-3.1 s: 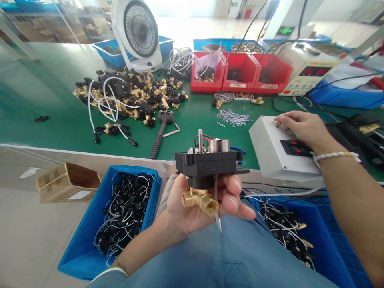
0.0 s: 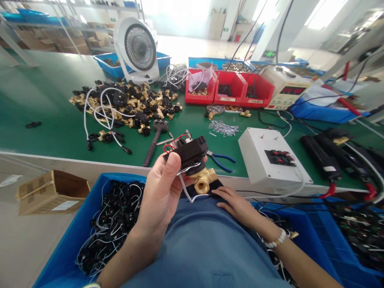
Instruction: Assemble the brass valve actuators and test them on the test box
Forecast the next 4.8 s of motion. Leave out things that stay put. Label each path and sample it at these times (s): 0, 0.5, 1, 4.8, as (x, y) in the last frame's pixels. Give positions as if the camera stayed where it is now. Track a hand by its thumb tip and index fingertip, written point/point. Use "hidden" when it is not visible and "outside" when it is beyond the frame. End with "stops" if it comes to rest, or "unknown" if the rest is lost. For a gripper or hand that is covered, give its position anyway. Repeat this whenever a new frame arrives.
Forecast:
black actuator with brass valve and white cable: (191, 158) (251, 205) (325, 262) hidden
white test cable with black connector: (288, 194) (290, 209) (355, 230) (268, 210)

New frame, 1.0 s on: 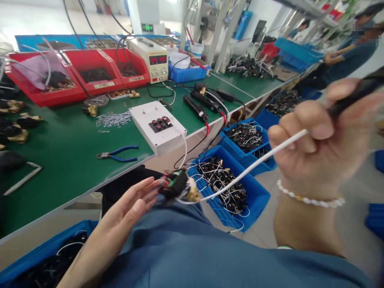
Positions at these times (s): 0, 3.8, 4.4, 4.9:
white test cable with black connector: (184, 152) (146, 176) (151, 175) (119, 175)
right hand: (347, 80)/(291, 102) (127, 180)/(133, 184) (128, 189)/(128, 182) (104, 186)/(112, 167)

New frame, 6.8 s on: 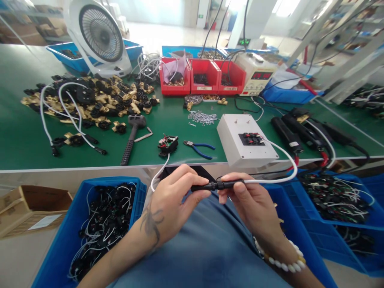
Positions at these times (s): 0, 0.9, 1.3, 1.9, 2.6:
black actuator with white cable: (168, 145) (189, 166) (197, 174) (201, 182) (206, 192)
white test cable with black connector: (276, 181) (233, 183) stops
left hand: (210, 190)/(209, 187) (195, 184)/(187, 149) (201, 193)/(194, 153) (206, 204)/(201, 157) (212, 217)/(209, 164)
right hand: (232, 180)/(219, 178) (240, 117)/(236, 121) (243, 112)/(236, 123) (234, 120)/(233, 118) (233, 116)/(233, 118)

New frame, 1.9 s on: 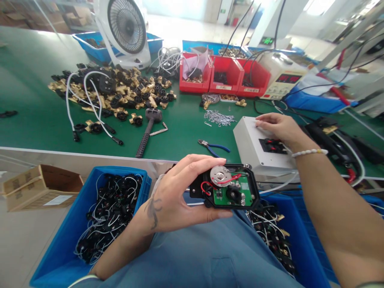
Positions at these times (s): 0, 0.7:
black actuator with white cable: (227, 186) (233, 198)
left hand: (228, 210)/(231, 161) (236, 225)/(242, 169)

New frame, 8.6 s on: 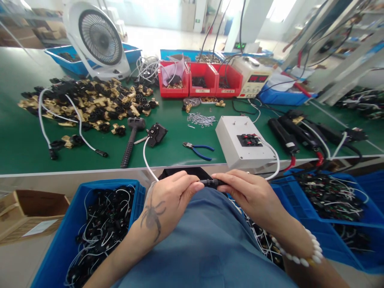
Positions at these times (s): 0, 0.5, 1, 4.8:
black actuator with white cable: (157, 134) (158, 134) (157, 133) (169, 152)
white test cable with black connector: (274, 176) (279, 173) (273, 178) (238, 173)
left hand: (201, 181)/(199, 188) (200, 183)/(198, 186) (203, 187)/(199, 191) (125, 130)/(116, 124)
right hand: (219, 184)/(209, 177) (221, 187)/(215, 183) (214, 188)/(212, 185) unknown

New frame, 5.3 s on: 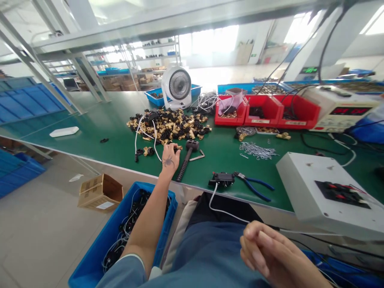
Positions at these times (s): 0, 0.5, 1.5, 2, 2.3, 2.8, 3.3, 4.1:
black actuator with white cable: (223, 180) (223, 180) (224, 177) (236, 185) (237, 185) (246, 194) (249, 191) (275, 206)
brass valve with black collar: (176, 148) (255, 226) (264, 232) (249, 220) (252, 220) (254, 223) (262, 219) (296, 246)
left hand: (183, 148)/(180, 143) (256, 242)/(270, 216) (230, 183)/(225, 171) (233, 183)/(234, 163) (229, 181)/(235, 162) (249, 196)/(248, 166) (266, 232)/(247, 173) (293, 257)/(269, 192)
right hand: (254, 226)/(242, 236) (272, 231)/(248, 223) (272, 251)/(253, 217) (256, 227)/(242, 205) (260, 229)/(244, 204) (259, 227)/(245, 204) (275, 215)/(252, 201) (330, 189)/(287, 185)

